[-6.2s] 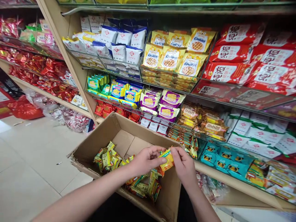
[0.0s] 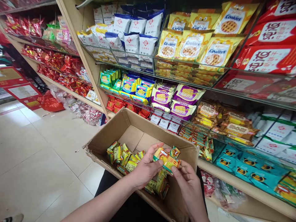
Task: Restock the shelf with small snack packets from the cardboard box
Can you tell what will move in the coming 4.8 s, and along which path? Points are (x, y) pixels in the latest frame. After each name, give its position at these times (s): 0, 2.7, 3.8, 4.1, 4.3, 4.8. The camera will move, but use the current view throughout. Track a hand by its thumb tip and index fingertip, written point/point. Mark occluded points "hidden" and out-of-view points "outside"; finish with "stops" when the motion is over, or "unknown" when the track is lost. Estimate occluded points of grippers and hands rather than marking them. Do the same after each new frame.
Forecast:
small yellow snack packet: hidden hidden (165, 155) (159, 165) (162, 158) (166, 159)
left hand: (166, 161)/(164, 145) (134, 148)/(133, 147) (163, 155)/(165, 153) (157, 176)/(158, 165) (162, 164)/(162, 157) (161, 143)/(159, 150)
right hand: (172, 168)/(173, 160) (189, 176)/(186, 171) (165, 153)/(165, 150) (161, 164)/(163, 160) (164, 159)/(168, 157) (177, 151)/(171, 156)

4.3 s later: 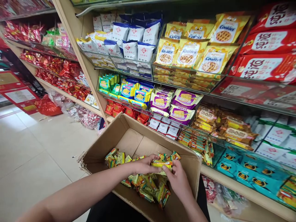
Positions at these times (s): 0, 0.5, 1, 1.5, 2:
small yellow snack packet: (162, 165) (166, 166) (165, 170) (166, 171) (167, 169)
left hand: (163, 171)/(162, 163) (161, 150)/(159, 156) (156, 153)/(154, 161) (156, 153)/(155, 163) (156, 152)/(156, 163)
right hand: (164, 166)/(168, 163) (177, 158)/(171, 162) (179, 161)/(173, 166) (179, 164)/(176, 173) (180, 168)/(177, 172)

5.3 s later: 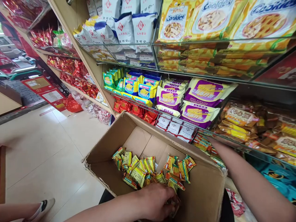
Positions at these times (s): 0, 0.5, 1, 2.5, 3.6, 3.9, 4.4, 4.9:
small yellow snack packet: hidden hidden hidden (172, 180) (176, 174) (177, 177) (173, 182) (175, 186)
right hand: (205, 127)/(208, 126) (216, 151)/(220, 149) (217, 192)/(216, 190) (190, 179)/(185, 178) (183, 178)/(188, 164) (186, 177)/(187, 170) (184, 178)/(185, 177) (191, 178)/(184, 178)

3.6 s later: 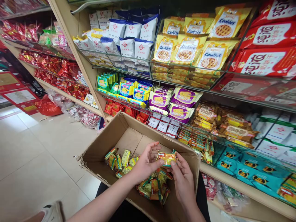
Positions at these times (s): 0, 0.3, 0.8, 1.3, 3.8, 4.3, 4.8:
small yellow snack packet: (167, 160) (168, 162) (165, 166) (166, 169) hidden hidden hidden
left hand: (166, 163)/(160, 145) (164, 157)/(161, 149) (158, 150)/(156, 157) (158, 154)/(157, 161) (165, 185)/(167, 180) unknown
right hand: (172, 162)/(175, 153) (174, 161)/(175, 158) (173, 162)/(173, 163) (178, 161)/(172, 164) (189, 128)/(190, 130) (193, 180)/(191, 176) (205, 177)/(205, 174)

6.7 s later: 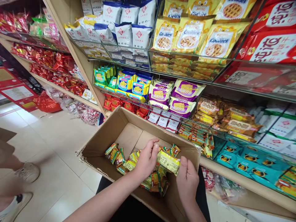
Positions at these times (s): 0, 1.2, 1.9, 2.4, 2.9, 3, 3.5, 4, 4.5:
small yellow snack packet: (168, 162) (210, 149) hidden hidden hidden hidden hidden hidden hidden
small yellow snack packet: hidden hidden hidden hidden hidden hidden (163, 158) (166, 163) (166, 166)
left hand: (158, 146)/(160, 143) (169, 158)/(166, 151) (167, 167)/(170, 164) (142, 168)/(147, 160) (130, 144)/(130, 142) (129, 144)/(128, 141) (156, 149)/(157, 147) (165, 155)/(162, 156) (158, 150)/(156, 158)
right hand: (182, 160)/(176, 164) (208, 150)/(216, 149) (189, 127)/(188, 128) (196, 138)/(197, 137) (189, 173)/(186, 166) (188, 172)/(186, 166) (168, 172)/(172, 156) (177, 157)/(170, 158) (179, 158)/(172, 163)

